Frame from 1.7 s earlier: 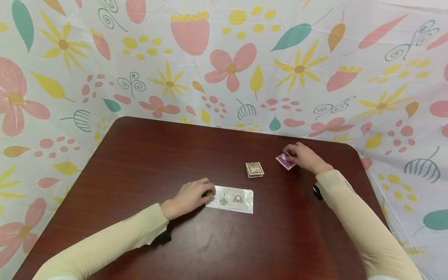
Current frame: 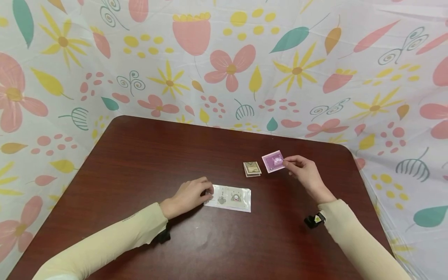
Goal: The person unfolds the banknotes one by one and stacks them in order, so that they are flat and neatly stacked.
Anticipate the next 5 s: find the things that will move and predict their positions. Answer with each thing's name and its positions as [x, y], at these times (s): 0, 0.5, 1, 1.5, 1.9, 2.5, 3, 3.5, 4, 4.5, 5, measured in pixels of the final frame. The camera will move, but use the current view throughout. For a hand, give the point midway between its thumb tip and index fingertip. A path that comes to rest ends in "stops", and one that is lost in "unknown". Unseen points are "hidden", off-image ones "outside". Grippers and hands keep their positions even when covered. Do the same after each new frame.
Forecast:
purple banknote: [273, 161] [256, 167] [240, 177] [236, 177] [236, 178] [234, 180] [231, 181] [233, 182] [233, 184] [229, 195] [228, 196]
left hand: [220, 196] [220, 196] [228, 184] [234, 178] [234, 179] [232, 180] [229, 181] [223, 182] [221, 184] [220, 191] [219, 193]
right hand: [291, 162] [273, 172] [257, 183] [253, 183] [252, 185] [252, 183] [252, 182] [256, 184] [259, 185] [252, 196] [250, 198]

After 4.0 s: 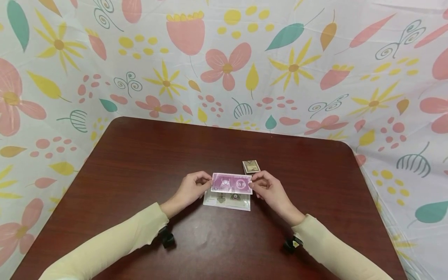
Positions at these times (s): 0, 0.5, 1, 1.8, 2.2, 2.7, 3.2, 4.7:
purple banknote: [232, 184] [228, 194] stops
left hand: [220, 183] [218, 190] stops
right hand: [257, 184] [251, 195] [249, 196] [250, 192] [260, 168] [259, 161] [262, 165] [260, 171]

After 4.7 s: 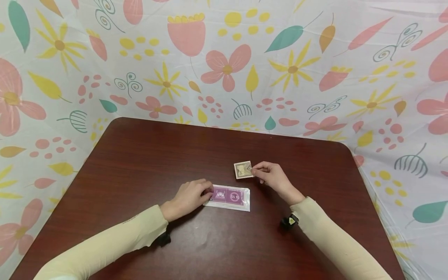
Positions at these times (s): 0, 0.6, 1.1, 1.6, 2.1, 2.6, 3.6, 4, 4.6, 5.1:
beige and brown banknote: [243, 170] [231, 172] [230, 173] [229, 175] [228, 174] [227, 173] [229, 173] [229, 178] [228, 193] [227, 195]
left hand: [220, 193] [229, 177] [230, 178] [230, 176] [227, 176] [228, 177] [221, 177] [220, 180] [221, 192] [220, 196]
right hand: [259, 172] [247, 175] [246, 177] [244, 179] [244, 178] [249, 175] [252, 175] [252, 182] [249, 196] [247, 199]

